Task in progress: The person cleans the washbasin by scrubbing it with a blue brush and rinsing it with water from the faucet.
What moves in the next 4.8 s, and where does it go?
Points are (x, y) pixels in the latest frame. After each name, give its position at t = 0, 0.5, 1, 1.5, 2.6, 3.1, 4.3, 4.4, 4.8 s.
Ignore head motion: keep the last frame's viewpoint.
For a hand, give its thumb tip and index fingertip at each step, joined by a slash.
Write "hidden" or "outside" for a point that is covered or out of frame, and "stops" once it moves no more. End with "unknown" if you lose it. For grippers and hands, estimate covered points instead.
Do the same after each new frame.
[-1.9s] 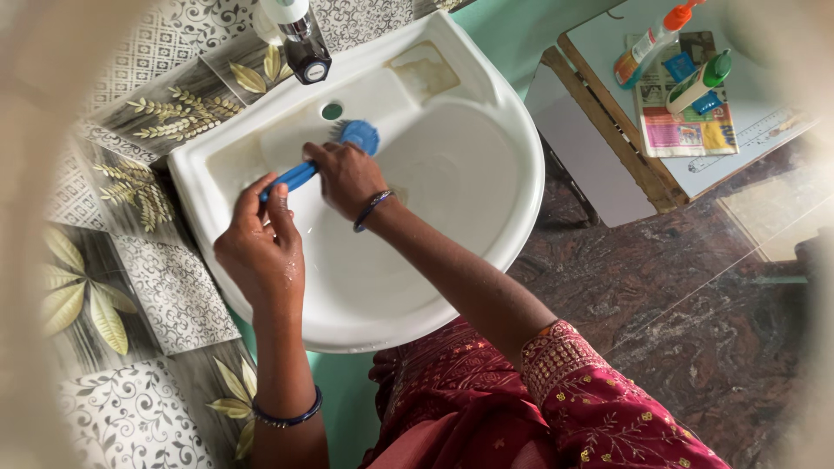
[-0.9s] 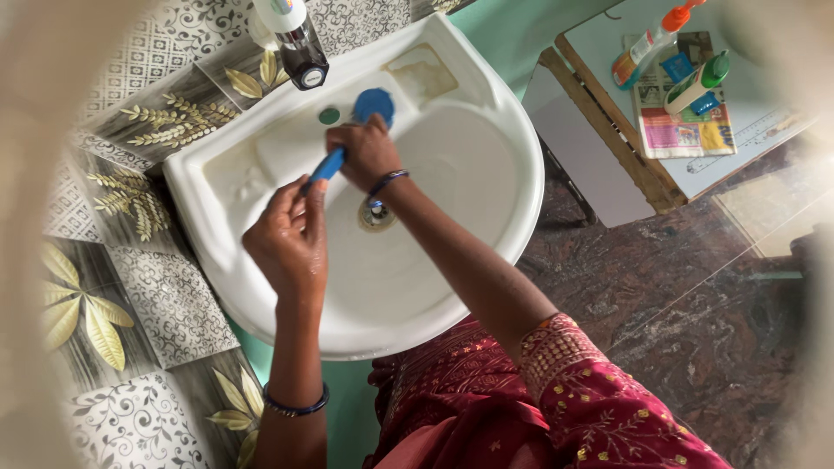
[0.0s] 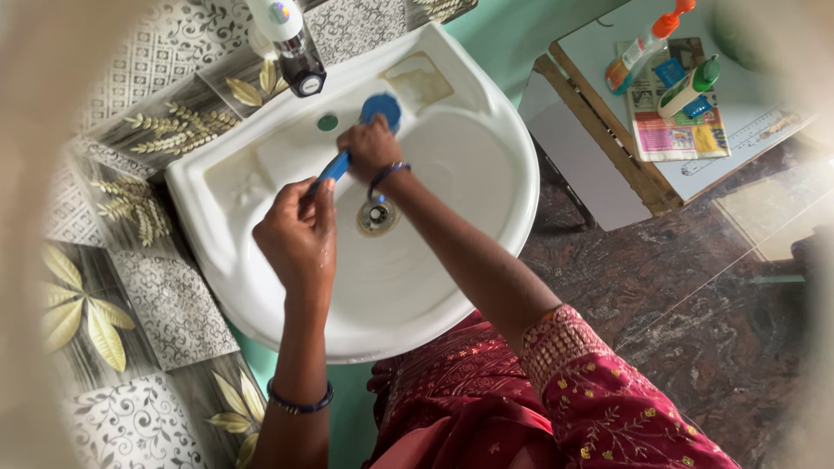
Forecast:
blue scrub brush: (380, 111) (362, 112) (383, 100) (429, 104) (509, 163) (502, 201) (413, 240) (407, 248) (405, 245)
left hand: (326, 183)/(319, 186) (318, 186)/(310, 190) (312, 193)/(306, 189) (339, 185)/(333, 182) (401, 221)/(394, 218) (378, 224)/(374, 216) (401, 229)/(392, 231) (400, 228)/(389, 234) (396, 228)/(382, 230)
right hand: (346, 149)/(341, 151) (339, 160)/(336, 163) (351, 145)/(345, 148) (390, 152)/(386, 148) (462, 196)/(448, 194) (448, 215)/(439, 213) (425, 254)/(428, 266) (413, 272)/(413, 274) (410, 255)/(418, 263)

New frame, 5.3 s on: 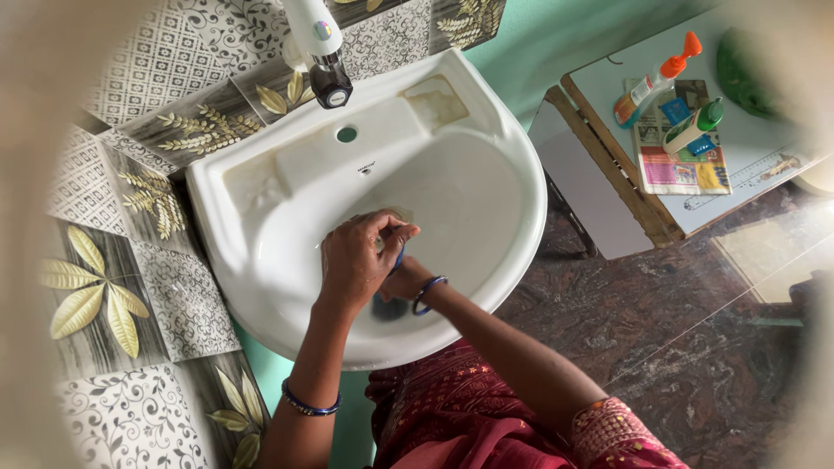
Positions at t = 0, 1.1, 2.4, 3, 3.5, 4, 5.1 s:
blue scrub brush: (388, 307) hidden (421, 238) (434, 237) (378, 312) hidden (354, 258)
left hand: (415, 228)/(398, 228) (419, 254)/(418, 252) (404, 250)/(404, 238) (402, 237)/(395, 241) (398, 240)/(390, 237) (392, 238)/(386, 238) (340, 240)/(322, 229)
right hand: (378, 284)/(375, 278) (391, 266)/(391, 250) (400, 263)/(399, 260) (401, 254)/(403, 242) (369, 286)/(368, 271) (358, 266)/(359, 256) (407, 287)/(405, 296)

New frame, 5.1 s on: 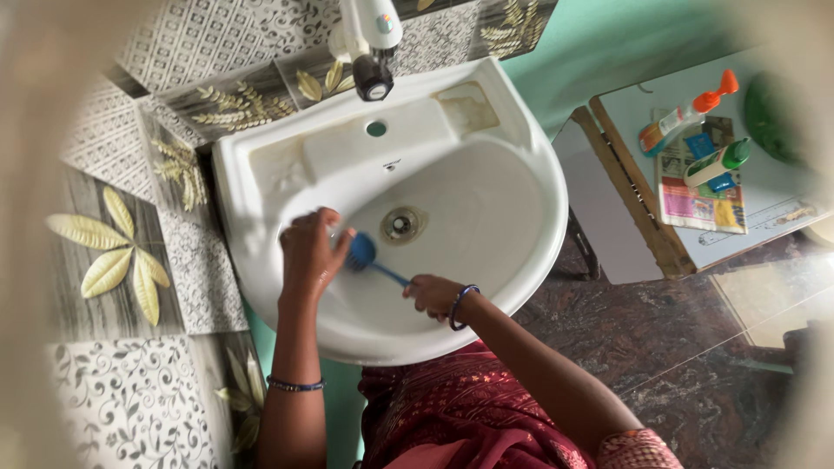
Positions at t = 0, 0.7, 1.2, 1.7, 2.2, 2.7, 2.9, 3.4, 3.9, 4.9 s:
blue scrub brush: (361, 253) (343, 233) (347, 228) (380, 213) (434, 205) (426, 202) (411, 233) (414, 211) (353, 221) (304, 150)
left hand: (352, 233)/(335, 220) (310, 231)/(294, 220) (305, 227)/(302, 229) (304, 228)/(301, 230) (306, 227)/(303, 233) (309, 229)/(304, 234) (310, 228)/(305, 234) (310, 228)/(304, 234) (310, 226)/(305, 231) (312, 233)/(305, 241)
right hand: (410, 288)/(407, 296) (391, 273)/(403, 280) (393, 267)/(406, 265) (428, 249)/(434, 246) (475, 239)/(485, 235) (468, 237)/(479, 232) (455, 265)/(463, 259) (455, 245)/(465, 244) (418, 264)/(425, 262) (371, 186)/(363, 174)

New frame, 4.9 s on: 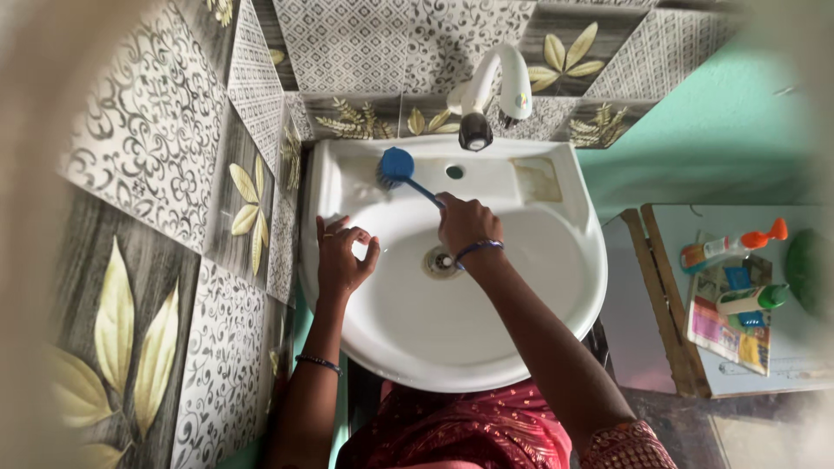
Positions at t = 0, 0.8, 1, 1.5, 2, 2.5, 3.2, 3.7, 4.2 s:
blue scrub brush: (396, 165) (351, 175) (379, 184) (371, 187) (354, 188) (348, 184) (379, 184) (345, 197) (353, 166)
right hand: (443, 210)/(438, 199) (404, 226)/(390, 202) (438, 224)/(429, 210) (431, 238)/(415, 209) (416, 239)/(399, 212) (403, 241)/(390, 215) (441, 231)/(427, 203) (411, 241)/(393, 217) (400, 216)/(390, 194)

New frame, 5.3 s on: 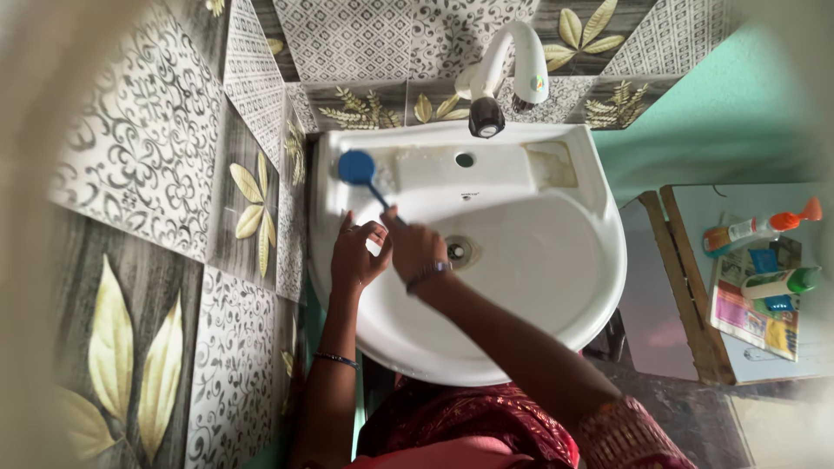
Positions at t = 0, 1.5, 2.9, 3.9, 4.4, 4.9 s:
blue scrub brush: (357, 168) (442, 183) (514, 170) (434, 173) (416, 201) (390, 221)
left hand: (393, 238)/(390, 232) (395, 242)/(386, 250) stops
right hand: (402, 240)/(393, 212) (490, 254)/(480, 225) (531, 251)/(527, 221) (466, 253)/(463, 217) (460, 261)/(456, 238) (426, 296)/(428, 270)

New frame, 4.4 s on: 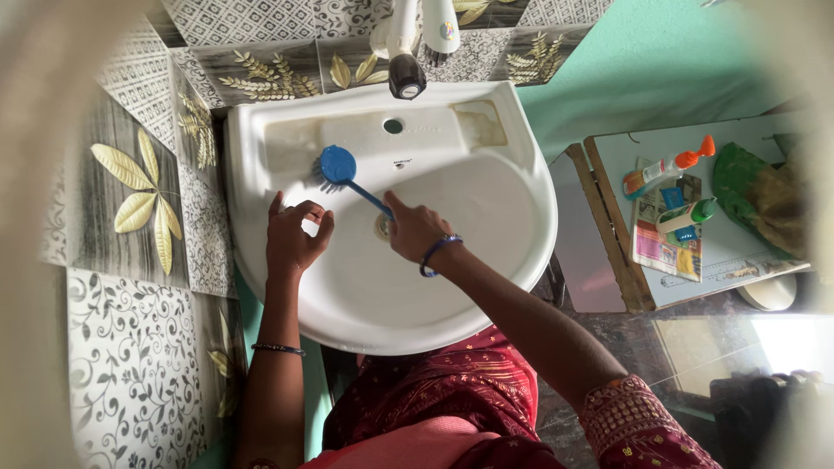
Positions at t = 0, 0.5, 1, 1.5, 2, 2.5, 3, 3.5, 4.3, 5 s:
blue scrub brush: (338, 165) (312, 190) (344, 274) (375, 274) (371, 248) (388, 231) (393, 227) (385, 227) (392, 220) (409, 219)
left hand: (329, 213)/(323, 218) (322, 207)/(318, 220) (293, 202)/(297, 230) (299, 197)/(303, 225) (308, 196)/(302, 228) (308, 194)/(304, 224) (312, 194)/(306, 224) (315, 194)/(310, 224) (315, 199)/(312, 222) (318, 203)/(315, 220)
right hand: (393, 223)/(387, 200) (361, 263)/(361, 236) (406, 313)/(399, 296) (435, 299)/(426, 285) (423, 278)/(417, 259) (423, 271)/(422, 254) (434, 268)/(423, 248) (416, 270)/(407, 250) (424, 258)/(415, 237) (439, 254)/(431, 236)

